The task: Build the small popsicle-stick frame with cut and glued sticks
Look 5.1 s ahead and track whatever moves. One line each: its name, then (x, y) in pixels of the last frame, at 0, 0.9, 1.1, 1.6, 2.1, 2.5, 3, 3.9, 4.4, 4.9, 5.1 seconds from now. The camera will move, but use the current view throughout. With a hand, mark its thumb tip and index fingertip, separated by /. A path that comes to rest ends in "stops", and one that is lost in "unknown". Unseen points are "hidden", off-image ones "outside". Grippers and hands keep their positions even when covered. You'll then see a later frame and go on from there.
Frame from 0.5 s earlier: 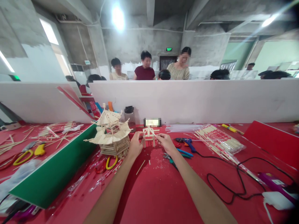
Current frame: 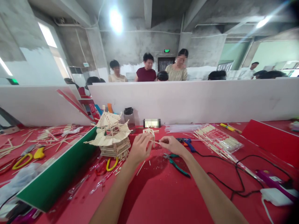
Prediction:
thin wooden stick: (156, 142) (162, 154) (162, 155) (161, 147) (158, 138) (160, 139) (161, 140) (160, 141) (158, 144) stops
green-handled cutting pliers: (176, 163) (176, 163) (176, 163) (172, 160) (171, 150) (167, 151) (169, 153) (168, 152) (166, 155) stops
left hand: (151, 144)/(153, 139) (162, 158)/(163, 159) (161, 158)/(162, 158) (157, 149)/(156, 153) (156, 143)/(155, 147) (157, 144)/(156, 147) (158, 145)/(157, 148) (157, 146)/(157, 147) (158, 154)/(162, 145) (158, 157)/(163, 149) (157, 158)/(163, 149)
right hand: (160, 144)/(160, 146) (167, 156)/(166, 157) (165, 156)/(164, 156) (174, 171)/(174, 154) (171, 155)/(172, 153) (166, 156)/(166, 153) (167, 156)/(165, 152) (168, 155)/(164, 151) (168, 156)/(163, 153) (165, 159)/(164, 157) (165, 159)/(163, 157)

